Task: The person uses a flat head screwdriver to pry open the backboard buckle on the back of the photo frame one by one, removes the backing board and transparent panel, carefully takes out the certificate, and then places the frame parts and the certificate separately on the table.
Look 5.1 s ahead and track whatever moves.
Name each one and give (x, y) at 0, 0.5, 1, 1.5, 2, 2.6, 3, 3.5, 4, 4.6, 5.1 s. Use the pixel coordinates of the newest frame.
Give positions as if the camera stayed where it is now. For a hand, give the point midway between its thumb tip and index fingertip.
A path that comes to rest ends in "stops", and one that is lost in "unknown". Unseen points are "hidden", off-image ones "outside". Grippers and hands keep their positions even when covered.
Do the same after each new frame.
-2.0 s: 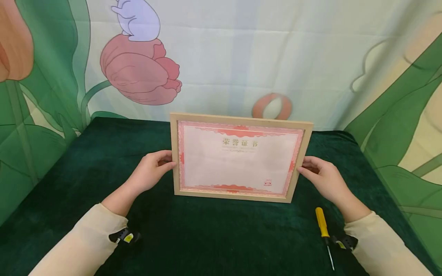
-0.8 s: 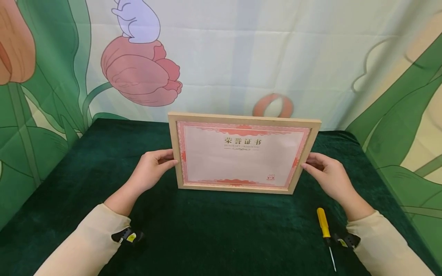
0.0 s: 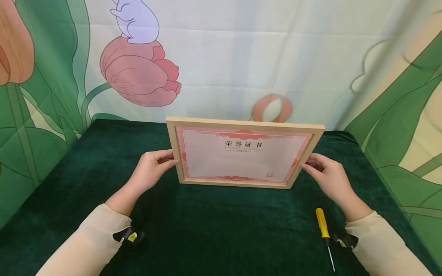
wooden photo frame: (241, 156) (242, 156) (242, 157) (242, 158) (242, 159) (243, 163) (244, 167) (242, 178) (243, 184) stops
left hand: (182, 155) (183, 155) (183, 155) (183, 157) (178, 158) (181, 157) (182, 160) (182, 162) (183, 169) stops
right hand: (295, 159) (296, 159) (296, 160) (296, 161) (296, 161) (297, 165) (299, 170) (298, 173) (297, 174) (299, 167) (298, 168)

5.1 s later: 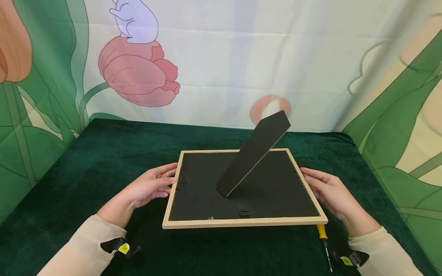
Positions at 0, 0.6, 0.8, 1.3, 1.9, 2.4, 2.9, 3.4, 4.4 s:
wooden photo frame: (240, 186) (236, 189) (236, 191) (237, 196) (236, 200) (235, 201) stops
left hand: (180, 168) (182, 169) (183, 171) (185, 175) (186, 179) (187, 179) (189, 178) stops
right hand: (296, 169) (290, 177) (289, 178) (287, 183) (285, 186) (283, 187) stops

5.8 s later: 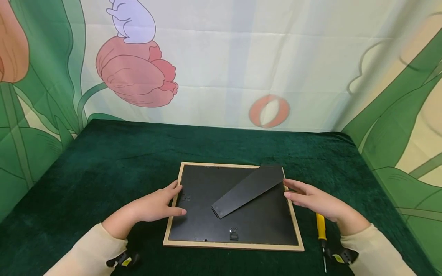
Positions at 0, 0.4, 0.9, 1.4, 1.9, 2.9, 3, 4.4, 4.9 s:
yellow-handled screwdriver: (322, 238) (322, 238) (322, 238) (322, 238) (322, 238) (323, 238) (323, 238) (308, 206) (287, 197)
left hand: (188, 193) (186, 202) (185, 200) stops
right hand: (280, 181) (277, 182) (275, 183) (280, 184) (294, 192) (306, 199) (305, 200) (302, 181) (293, 183)

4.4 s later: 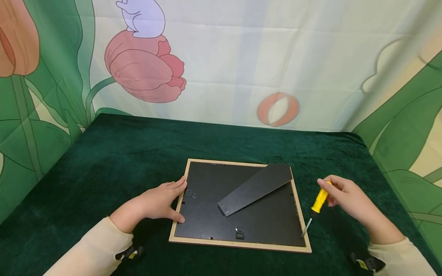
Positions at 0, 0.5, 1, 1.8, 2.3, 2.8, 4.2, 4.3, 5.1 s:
yellow-handled screwdriver: (317, 208) (295, 198) (287, 198) (269, 206) (261, 208) (258, 208) (242, 202) (242, 202) (230, 200)
right hand: (311, 182) (301, 184) (294, 187) (275, 194) (267, 201) (263, 198) (244, 199) (243, 198) (230, 197)

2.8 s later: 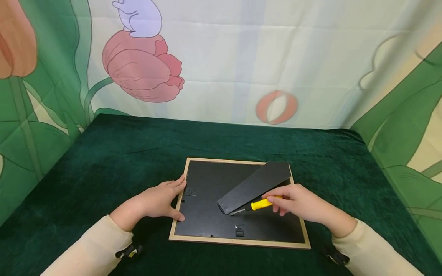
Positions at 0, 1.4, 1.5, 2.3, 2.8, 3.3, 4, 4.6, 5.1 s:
yellow-handled screwdriver: (256, 205) (241, 200) (241, 200) (229, 198) (220, 201) (210, 200) (206, 199) (202, 196) (203, 195)
right hand: (262, 195) (243, 197) (242, 196) (229, 195) (221, 198) (212, 198) (208, 197) (206, 191) (205, 192)

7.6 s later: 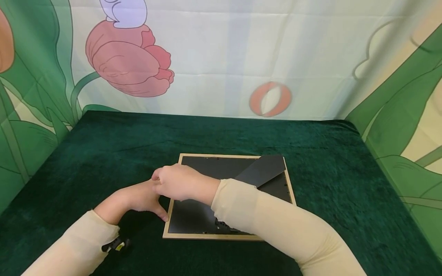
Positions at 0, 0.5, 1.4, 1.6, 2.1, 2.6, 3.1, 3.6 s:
yellow-handled screwdriver: (181, 187) (187, 188) (218, 191) (218, 196) (215, 199) (214, 205) (211, 217) (209, 222)
right hand: (160, 181) (186, 182) (217, 172) (216, 178) (212, 186) (213, 195) (208, 205) (204, 214)

